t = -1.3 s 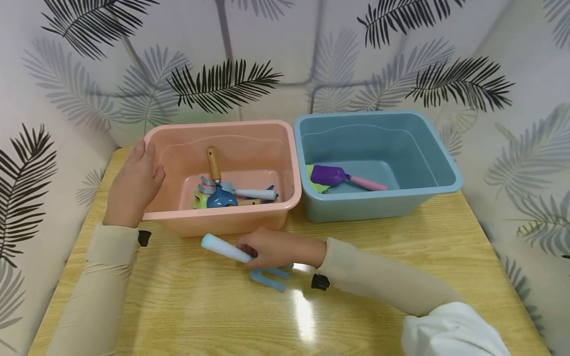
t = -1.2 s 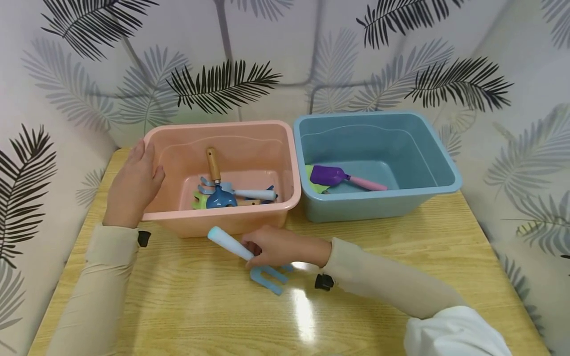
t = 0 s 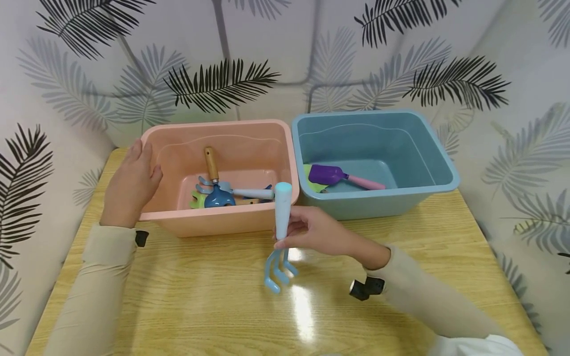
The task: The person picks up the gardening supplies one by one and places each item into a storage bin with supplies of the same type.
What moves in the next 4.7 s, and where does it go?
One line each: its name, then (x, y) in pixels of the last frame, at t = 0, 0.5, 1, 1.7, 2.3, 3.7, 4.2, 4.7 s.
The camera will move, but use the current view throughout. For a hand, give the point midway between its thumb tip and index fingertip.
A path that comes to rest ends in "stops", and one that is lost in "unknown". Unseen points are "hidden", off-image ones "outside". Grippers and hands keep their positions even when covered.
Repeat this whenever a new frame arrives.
light blue three-pronged hand rake: (281, 239) (300, 214) (314, 186) (305, 142) (269, 137) (229, 161) (229, 161) (228, 200)
right hand: (280, 235) (296, 212) (308, 185) (299, 143) (267, 139) (229, 157) stops

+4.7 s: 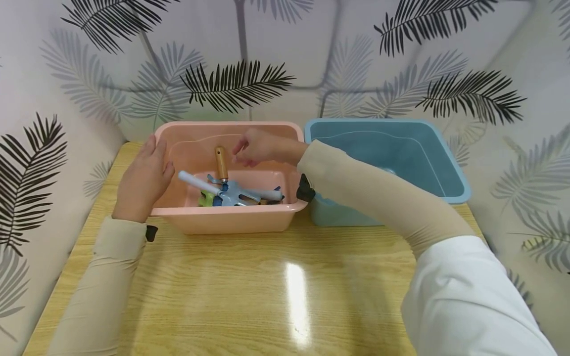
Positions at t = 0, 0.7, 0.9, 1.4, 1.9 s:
left hand: (178, 153) (178, 153) (178, 152) (180, 150) (169, 140)
right hand: (240, 160) (242, 155) (253, 151) (311, 152) (367, 147)

